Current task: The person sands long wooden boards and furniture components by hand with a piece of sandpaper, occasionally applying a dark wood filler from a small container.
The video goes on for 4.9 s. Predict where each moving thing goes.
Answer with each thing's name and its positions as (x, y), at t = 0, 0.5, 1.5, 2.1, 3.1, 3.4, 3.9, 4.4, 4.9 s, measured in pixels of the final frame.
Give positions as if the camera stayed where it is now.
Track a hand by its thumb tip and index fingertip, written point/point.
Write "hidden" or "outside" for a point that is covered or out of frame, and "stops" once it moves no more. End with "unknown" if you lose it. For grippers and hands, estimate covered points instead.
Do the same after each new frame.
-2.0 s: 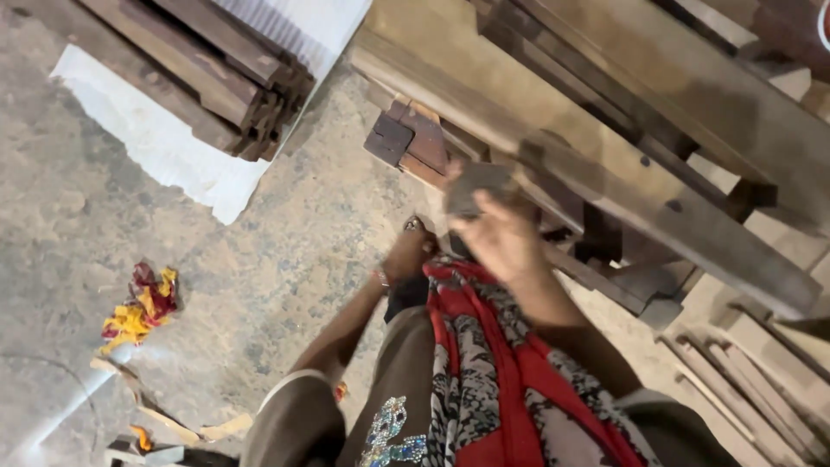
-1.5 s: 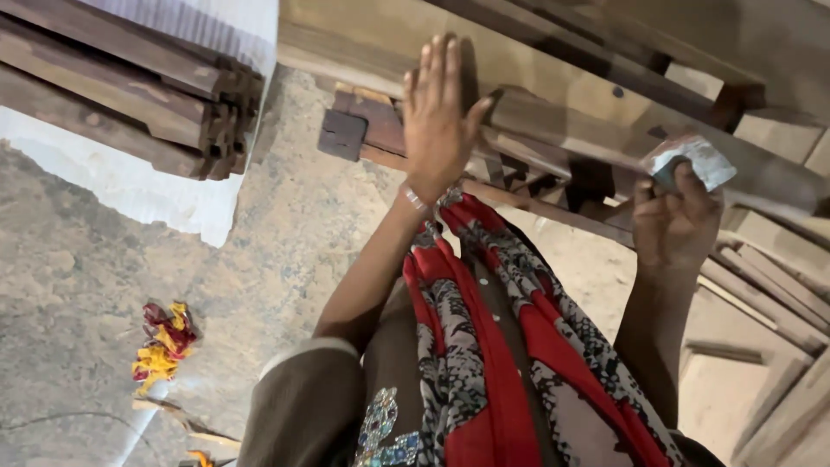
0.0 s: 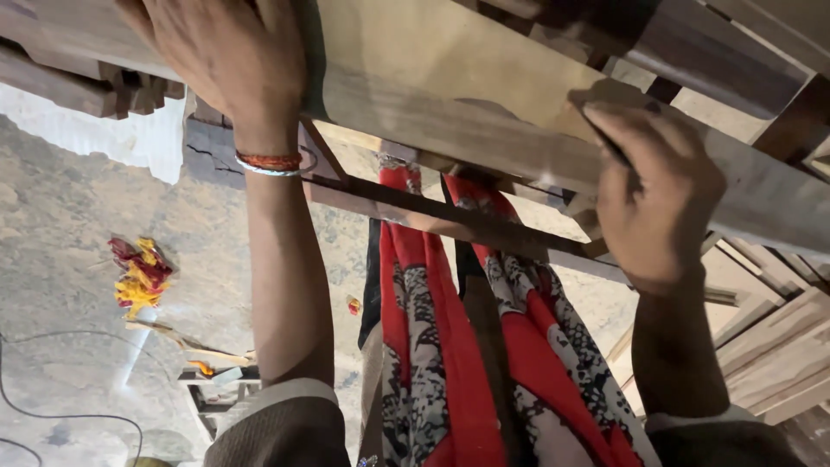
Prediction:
small grey sandpaper piece: (610, 123) (607, 111) (583, 107) (582, 103) (650, 106) (643, 104) (647, 108) (648, 94) (682, 122)
left hand: outside outside (427, 12)/(427, 1) (420, 9)/outside (418, 9)/outside (422, 5)/outside (420, 3)/outside (420, 4)/outside (424, 0)/outside
right hand: (625, 135)/(602, 102) (613, 118)/(593, 91) (617, 123)/(578, 102) (607, 101)/(572, 96) (655, 118)/(645, 93) (654, 126)/(645, 92) (652, 119)/(632, 97) (653, 112)/(641, 77) (699, 127)/(683, 109)

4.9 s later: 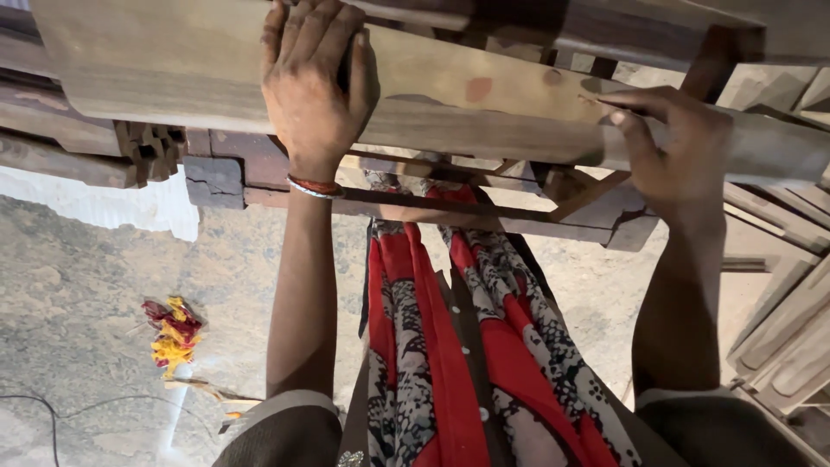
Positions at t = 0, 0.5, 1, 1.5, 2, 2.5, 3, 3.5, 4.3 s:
small grey sandpaper piece: (615, 108) (504, 128) (505, 137) (516, 133) (517, 116) (518, 103) (505, 108) (510, 94) (556, 100)
right hand: (631, 110)/(612, 96) (526, 145)/(499, 110) (524, 135)/(494, 116) (535, 136)/(505, 115) (529, 125)/(506, 104) (538, 109)/(508, 93) (524, 112)/(492, 98) (519, 95)/(487, 89) (562, 111)/(533, 106)

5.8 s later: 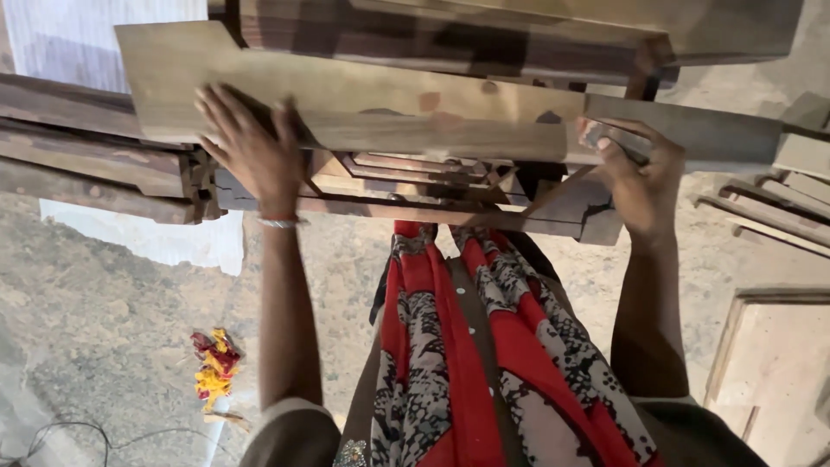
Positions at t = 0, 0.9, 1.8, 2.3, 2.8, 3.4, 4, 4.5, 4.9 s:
long tapered wooden board: (441, 114) (441, 114) (441, 114) (441, 114) (441, 114) (441, 114) (441, 114) (441, 114) (345, 99)
small grey sandpaper piece: (612, 136) (543, 139) (572, 121) (568, 127) (558, 96) (517, 104) (644, 135) (655, 149) (651, 147)
left hand: (285, 99)/(220, 83) (301, 46)/(302, 63) (293, 43)/(298, 60) (294, 42)/(298, 60) (296, 45)/(298, 57) (295, 41)/(296, 53) (304, 31)/(288, 14) (548, 147)/(538, 108) (547, 141)/(534, 76)
right hand: (602, 141)/(597, 125) (561, 153)/(532, 126) (581, 132)/(558, 116) (578, 127)/(555, 114) (567, 112)/(558, 88) (530, 119)/(520, 92) (637, 136)/(636, 123) (653, 150)/(651, 135) (649, 149)/(646, 134)

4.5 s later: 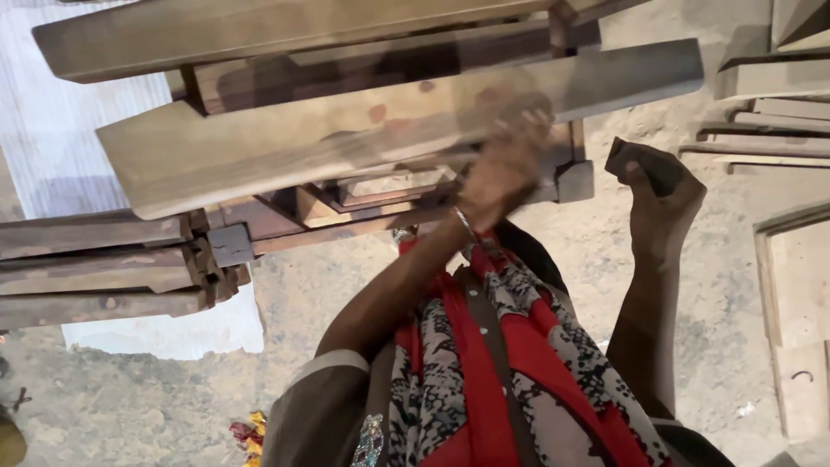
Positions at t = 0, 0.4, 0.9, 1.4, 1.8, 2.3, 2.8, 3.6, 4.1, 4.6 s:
long tapered wooden board: (398, 122) (349, 154) (315, 172) (308, 165) (297, 171) stops
small grey sandpaper piece: (635, 163) (632, 162) (640, 157) (572, 158) (555, 149) (548, 147) (570, 136) (575, 132) (517, 140) (497, 146)
left hand: (537, 171)/(523, 137) (535, 165)/(515, 110) (571, 205)/(558, 145) (238, 199)/(205, 223) (207, 200)/(209, 194) (209, 192)/(197, 214) (387, 129)/(376, 110) (392, 127)/(385, 117) (395, 129)/(390, 124) (396, 131)/(391, 125)
right hand: (634, 165)/(630, 152) (629, 164)/(625, 151) (639, 160)/(635, 148) (569, 157)/(557, 139) (567, 158)/(545, 136) (561, 161)/(541, 132) (572, 141)/(548, 126) (575, 139)/(556, 129) (528, 148)/(507, 131) (511, 156)/(493, 135)

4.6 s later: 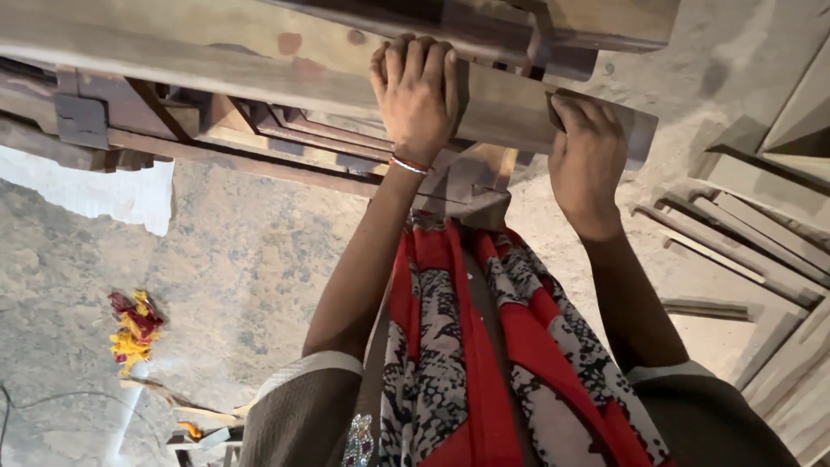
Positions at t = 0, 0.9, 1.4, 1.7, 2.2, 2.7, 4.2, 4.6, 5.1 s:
long tapered wooden board: (309, 62) (309, 62) (309, 62) (309, 62) (309, 62) (309, 62) (284, 142) (255, 140) (256, 141)
small grey sandpaper piece: (556, 112) (557, 108) (520, 90) (513, 104) (515, 87) (608, 111) (96, 65) (103, 59) (122, 47)
left hand: (451, 55)/(443, 45) (449, 52)/(443, 46) (447, 50)/(437, 45) (447, 49)/(439, 45) (450, 46)/(442, 41) (450, 79)/(433, 30) (89, 91)/(121, 48) stops
right hand: (566, 127)/(557, 97) (569, 124)/(550, 95) (536, 106)/(513, 82) (530, 118)/(504, 92) (529, 99)/(505, 78) (597, 106)/(592, 95) (118, 55)/(61, 69) (125, 59)/(79, 65) (145, 43)/(102, 57)

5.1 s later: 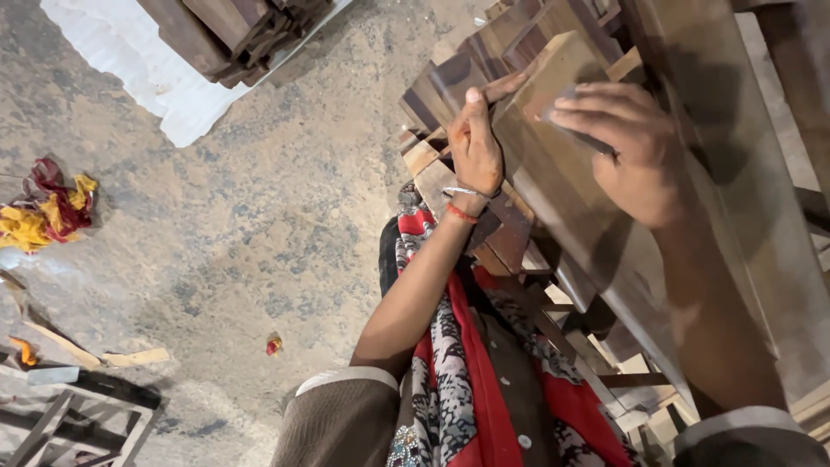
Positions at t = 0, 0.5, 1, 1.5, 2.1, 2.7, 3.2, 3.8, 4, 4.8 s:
long tapered wooden board: (617, 253) (620, 255) (619, 258) (616, 262) (620, 270) (656, 307) (626, 299) (616, 316) (620, 319) (590, 276)
small grey sandpaper piece: (573, 119) (569, 129) (571, 113) (576, 124) (560, 138) (759, 333) (778, 424) (741, 446) (725, 431) (648, 439)
left hand: (472, 93)/(516, 85) (475, 89)/(520, 82) (477, 90)/(518, 83) (476, 90)/(519, 81) (479, 90)/(517, 81) (582, 278)/(630, 256) (600, 287)/(645, 279) (562, 288)/(607, 285) (565, 287)/(607, 282) (606, 287)/(643, 262)
right hand: (585, 127)/(559, 115) (569, 146)/(553, 116) (575, 119)/(560, 93) (577, 129)/(553, 106) (561, 137)/(541, 123) (759, 335)/(768, 329) (776, 428)/(783, 417) (754, 465)/(744, 442) (718, 448)/(719, 431) (655, 447)/(659, 435)

